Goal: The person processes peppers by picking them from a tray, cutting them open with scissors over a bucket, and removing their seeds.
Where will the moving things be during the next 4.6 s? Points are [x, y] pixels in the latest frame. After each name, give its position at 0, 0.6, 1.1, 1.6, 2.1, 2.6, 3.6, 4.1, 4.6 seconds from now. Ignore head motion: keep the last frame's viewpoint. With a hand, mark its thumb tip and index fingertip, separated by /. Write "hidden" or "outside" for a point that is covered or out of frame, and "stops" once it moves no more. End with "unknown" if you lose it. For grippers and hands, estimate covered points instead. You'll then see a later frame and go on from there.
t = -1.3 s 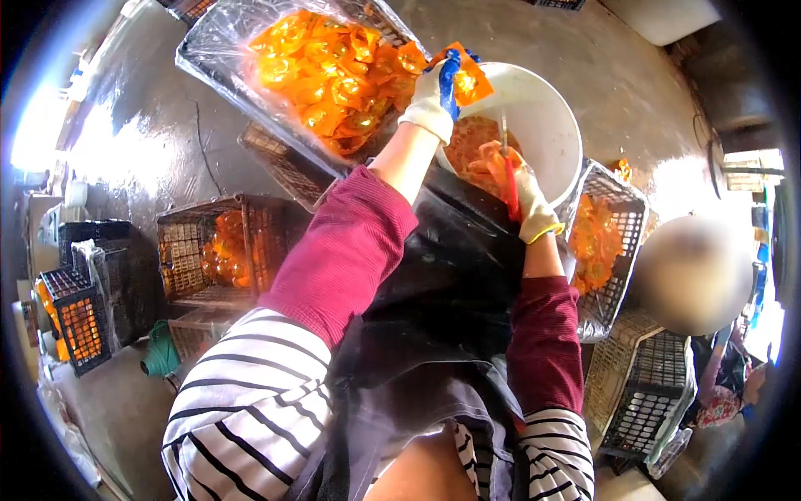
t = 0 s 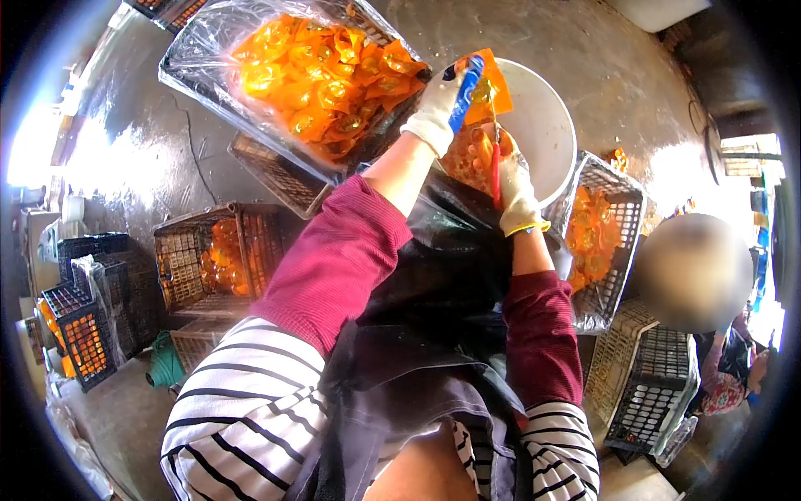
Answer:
red-handled scissors: [496, 144] [501, 137] [501, 141] [503, 139] [515, 142] [519, 143] [579, 170] [548, 157] [498, 146]
orange plastic packet: [488, 88] [488, 86] [493, 102] [499, 99] [505, 96] [506, 95] hidden hidden hidden
left hand: [475, 72]/[473, 77] [492, 100]/[486, 82] [488, 118]/[479, 105] [485, 97]/[480, 80] [494, 93]/[497, 94] [499, 96]/[504, 98] [324, 101]/[296, 89] [290, 66]/[291, 63] [450, 48]/[471, 50]
right hand: [483, 140]/[483, 130] [491, 143]/[493, 136] [495, 141]/[493, 129] [499, 139]/[491, 137] [506, 137]/[505, 140] [509, 142]/[511, 132] [613, 166]/[578, 138] [574, 131]/[546, 120] [478, 153]/[477, 137]

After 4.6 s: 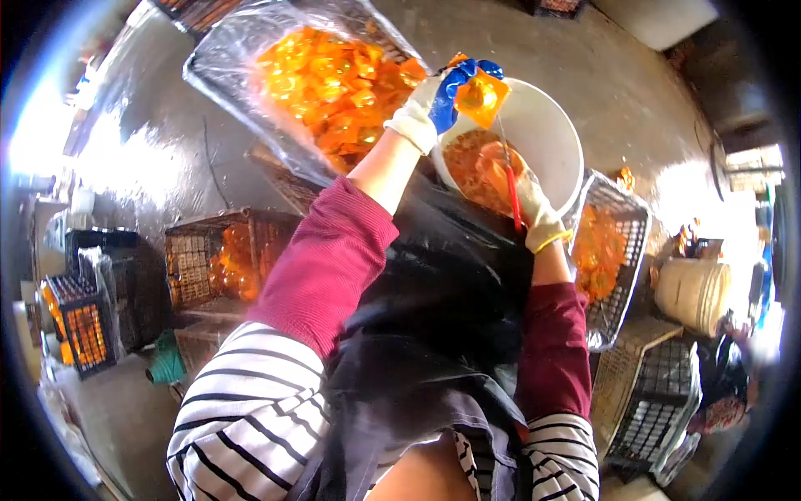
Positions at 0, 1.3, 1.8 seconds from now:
orange plastic packet: [481, 95] [509, 105] [510, 111]
left hand: [465, 67]/[485, 70] [506, 109]/[505, 106] [493, 119]/[490, 114]
right hand: [489, 168]/[489, 154] [502, 149]/[499, 141] [503, 150]/[500, 146]

